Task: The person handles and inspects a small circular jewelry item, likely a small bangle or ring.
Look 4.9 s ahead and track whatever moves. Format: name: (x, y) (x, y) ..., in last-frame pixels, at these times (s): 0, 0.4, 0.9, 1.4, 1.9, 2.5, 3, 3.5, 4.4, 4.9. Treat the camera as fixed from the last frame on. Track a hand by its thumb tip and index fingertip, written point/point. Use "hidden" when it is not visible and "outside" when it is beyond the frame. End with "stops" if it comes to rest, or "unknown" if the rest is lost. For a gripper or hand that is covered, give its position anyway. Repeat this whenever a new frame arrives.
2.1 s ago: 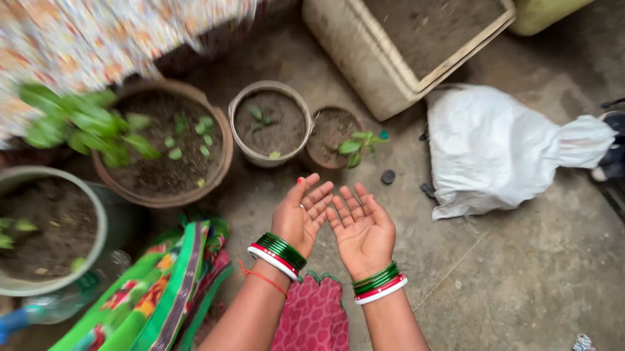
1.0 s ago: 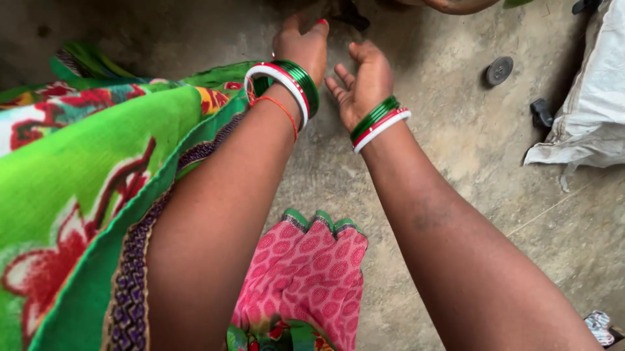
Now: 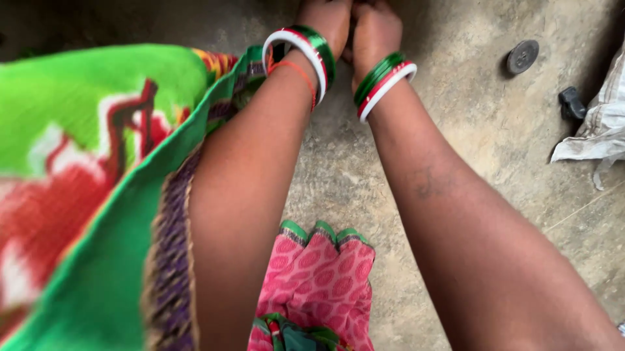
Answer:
small black plastic piece: (341, 28) (330, 47) outside hidden hidden hidden hidden hidden hidden hidden
left hand: outside/(352, 5) outside unknown

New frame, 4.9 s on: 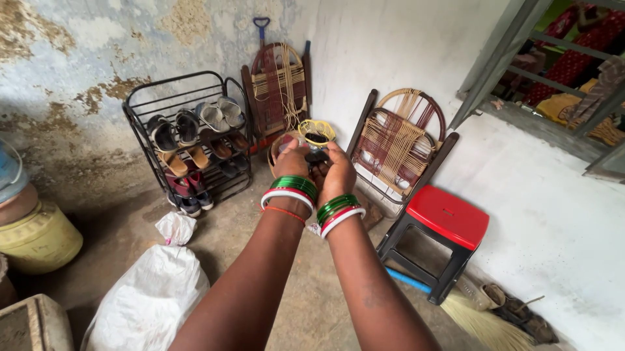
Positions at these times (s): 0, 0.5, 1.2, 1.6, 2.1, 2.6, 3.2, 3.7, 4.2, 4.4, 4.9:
small black plastic piece: (315, 157) (344, 133) (356, 94) (350, 80) (356, 64) (361, 61) (366, 60) (349, 59) (344, 63) (343, 62) (350, 50)
left hand: (304, 147)/(296, 138) (334, 128)/(320, 121) (348, 88)/(338, 88) (342, 76)/(337, 74) (347, 64)/(341, 63) (352, 64)/(343, 61) (358, 64)/(349, 61) (340, 61)/(334, 57) (334, 65)/(333, 60) (334, 64)/(334, 59) (341, 52)/(338, 47)
right hand: (334, 151)/(329, 141) (355, 128)/(352, 122) (367, 92)/(364, 89) (359, 73)/(352, 76) (368, 57)/(361, 62) (371, 57)/(364, 56) (374, 55)/(368, 57) (356, 55)/(351, 57) (345, 60)/(342, 61) (344, 58)/(341, 59) (348, 49)/(346, 49)

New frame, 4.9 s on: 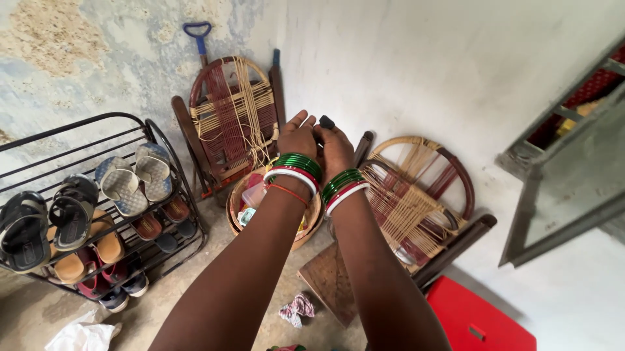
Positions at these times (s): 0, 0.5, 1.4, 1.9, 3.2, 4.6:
small black plastic piece: (325, 124) (321, 110) (304, 82) (281, 73) (292, 62) (298, 60)
left hand: (308, 126)/(305, 113) (305, 111)/(296, 102) (294, 80)/(291, 76) (270, 70)/(272, 67) (283, 62)/(283, 59) (292, 58)/(295, 57)
right hand: (320, 128)/(317, 126) (320, 114)/(317, 112) (306, 85)/(305, 80) (280, 75)/(282, 70) (294, 60)/(292, 56) (300, 57)/(299, 56)

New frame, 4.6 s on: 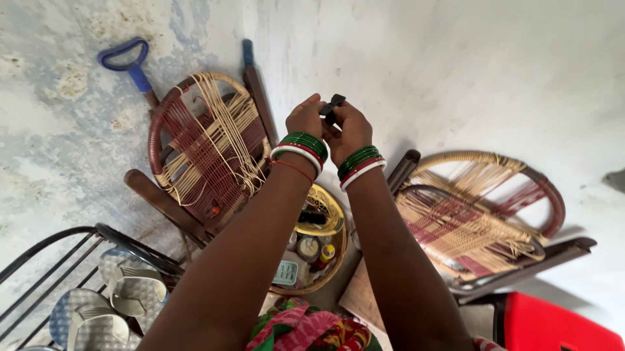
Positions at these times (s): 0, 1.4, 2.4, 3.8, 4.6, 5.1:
small black plastic piece: (332, 106) (332, 180) (317, 222) hidden hidden hidden
left hand: (319, 102)/(320, 95) (326, 176)/(329, 175) (315, 219)/(318, 221) (332, 116)/(334, 116) (406, 77)/(412, 77) (387, 100)/(398, 101)
right hand: (340, 106)/(333, 100) (336, 180)/(331, 174) (321, 219)/(319, 216) (359, 118)/(355, 115) (440, 90)/(439, 81) (422, 120)/(425, 110)

